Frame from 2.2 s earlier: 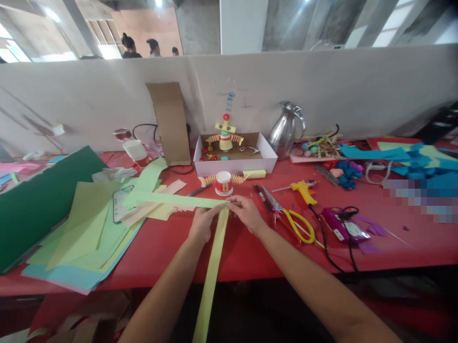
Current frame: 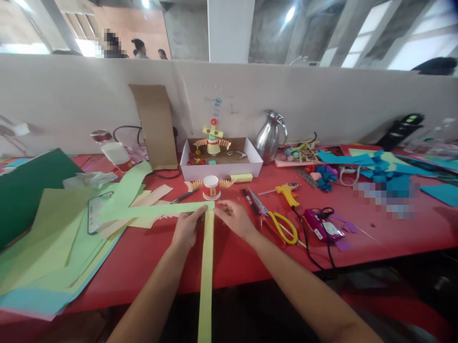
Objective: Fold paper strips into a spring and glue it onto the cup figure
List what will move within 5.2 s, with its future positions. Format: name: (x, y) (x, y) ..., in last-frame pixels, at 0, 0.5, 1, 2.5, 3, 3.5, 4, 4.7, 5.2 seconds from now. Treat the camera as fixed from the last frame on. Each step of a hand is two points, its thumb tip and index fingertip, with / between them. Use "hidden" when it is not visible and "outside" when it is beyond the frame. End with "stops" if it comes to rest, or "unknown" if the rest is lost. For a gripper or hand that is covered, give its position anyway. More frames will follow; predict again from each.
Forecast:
light green paper strip: (157, 211) (167, 210) (161, 218) (170, 211) (169, 210) (162, 218) (152, 221) (159, 207) (160, 207)
yellow paper strip: (207, 272) (197, 265) (184, 279) (185, 283) (185, 285) (188, 281) (196, 262) (215, 261) (217, 260)
yellow hot glue gun: (287, 193) (287, 193) hidden (241, 208) (241, 206) (270, 188) (276, 195) stops
left hand: (208, 206)/(207, 212) (216, 224)/(217, 226) (210, 232)/(212, 237) (216, 233)/(219, 237) (215, 233)/(218, 235) (213, 235)/(216, 237) (210, 223)/(212, 225) (210, 201)/(207, 202) (211, 200)/(210, 199)
right hand: (215, 211)/(213, 206) (233, 208)/(234, 208) unknown

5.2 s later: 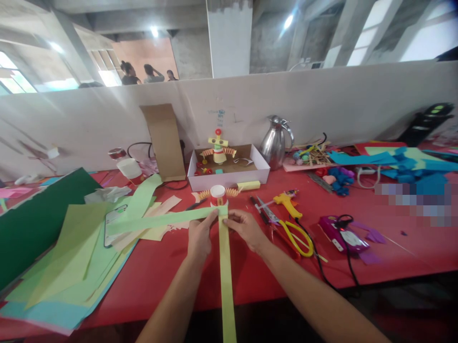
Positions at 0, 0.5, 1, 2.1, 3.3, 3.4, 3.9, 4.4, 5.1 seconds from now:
light green paper strip: (169, 219) (169, 220) (169, 221) (170, 224) (171, 222) (171, 220) (171, 210) (179, 198) (167, 193)
yellow paper strip: (226, 274) (226, 275) (225, 272) (226, 285) (228, 169) (228, 172) (243, 176) (247, 178) (249, 183)
left hand: (219, 210)/(218, 209) (218, 211)/(218, 211) (218, 217)/(217, 218) (218, 217)/(215, 222) (222, 219)/(222, 220) (222, 220)/(222, 220) (222, 221)/(221, 222) (220, 218)/(221, 219) (220, 218)/(219, 217)
right hand: (222, 221)/(221, 218) (225, 215)/(225, 216) (222, 218)/(224, 220) (224, 222)/(220, 220) (225, 216)/(232, 217) (225, 217)/(229, 214) (224, 219)/(223, 221) stops

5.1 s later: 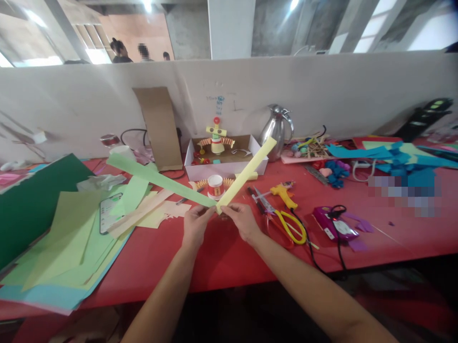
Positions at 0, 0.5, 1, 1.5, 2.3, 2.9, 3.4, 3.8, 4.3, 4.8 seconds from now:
light green paper strip: (163, 181) (172, 183) (161, 184) (181, 193) (185, 209) stops
yellow paper strip: (247, 172) (245, 171) (229, 163) (243, 184) (240, 214) (234, 215) stops
black marker pen: (255, 199) (255, 199) (258, 206) (263, 216) (229, 224) (228, 225) (223, 225) stops
left hand: (217, 207)/(216, 206) (216, 207)/(215, 208) (205, 203)/(203, 208) (207, 216)/(192, 204) (204, 237)/(197, 222) (202, 263)/(207, 245) (203, 262)/(206, 247) stops
right hand: (221, 206)/(219, 210) (219, 206)/(217, 211) (252, 190)/(250, 188) (261, 197)/(253, 191) (211, 221)/(211, 223) (204, 234)/(206, 236) stops

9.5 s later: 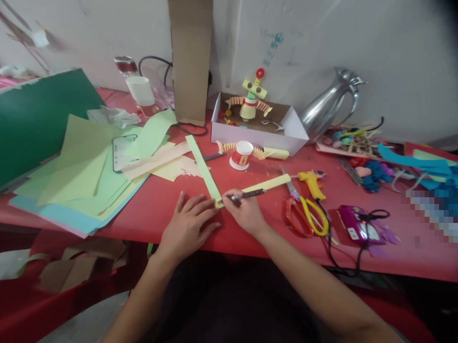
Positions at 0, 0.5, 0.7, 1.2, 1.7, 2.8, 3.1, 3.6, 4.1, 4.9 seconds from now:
light green paper strip: (203, 169) (203, 169) (203, 169) (203, 169) (203, 169) (203, 169) (203, 169) (202, 165) (145, 98) (223, 98)
yellow paper strip: (257, 188) (257, 188) (257, 188) (257, 188) (257, 188) (257, 188) (257, 188) (259, 188) (263, 147) (327, 137)
black marker pen: (247, 195) (247, 195) (247, 195) (247, 194) (246, 195) (280, 197) (286, 241) (267, 230) (266, 183) hidden
left hand: (217, 224)/(220, 212) (217, 224)/(220, 212) (217, 223)/(220, 212) (216, 224)/(220, 212) (217, 223)/(219, 212) (211, 222)/(215, 212) (201, 206)/(201, 205) (215, 196)/(211, 195) (200, 173)/(189, 165) (253, 156)/(250, 156)
right hand: (225, 198)/(224, 201) (225, 198)/(224, 202) (225, 198)/(223, 202) (225, 198)/(224, 202) (226, 197)/(224, 202) (255, 191)/(250, 194) (258, 220)/(253, 216) (260, 215)/(251, 205) (272, 169)/(266, 169) (259, 157)/(255, 159)

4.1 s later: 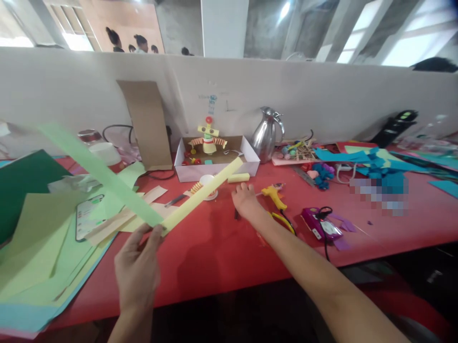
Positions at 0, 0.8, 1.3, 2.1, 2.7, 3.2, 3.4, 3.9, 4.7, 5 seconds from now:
light green paper strip: (104, 174) (176, 154) (182, 160) (182, 151) (265, 183) (283, 246) (282, 246) (275, 203) (259, 193) (256, 194)
yellow paper strip: (204, 192) (255, 169) (254, 184) (246, 178) (240, 173) (233, 168) (232, 165) (196, 153) (195, 151) (202, 151)
left hand: (161, 225)/(152, 219) (209, 195)/(208, 195) (210, 204)/(210, 204) (214, 207)/(215, 203) (210, 209)/(216, 211) (217, 211)/(213, 208) (216, 209)/(210, 204) (207, 200)/(200, 193) (208, 202)/(208, 200) (210, 204)/(210, 200)
right hand: (238, 196)/(234, 196) (214, 195)/(214, 196) (213, 203)/(213, 203) (214, 203)/(216, 204) (216, 206)/(216, 206) (215, 206)/(217, 209) (217, 201)/(218, 208) (214, 203)/(210, 195) (214, 201)/(213, 199) (216, 201)/(216, 199)

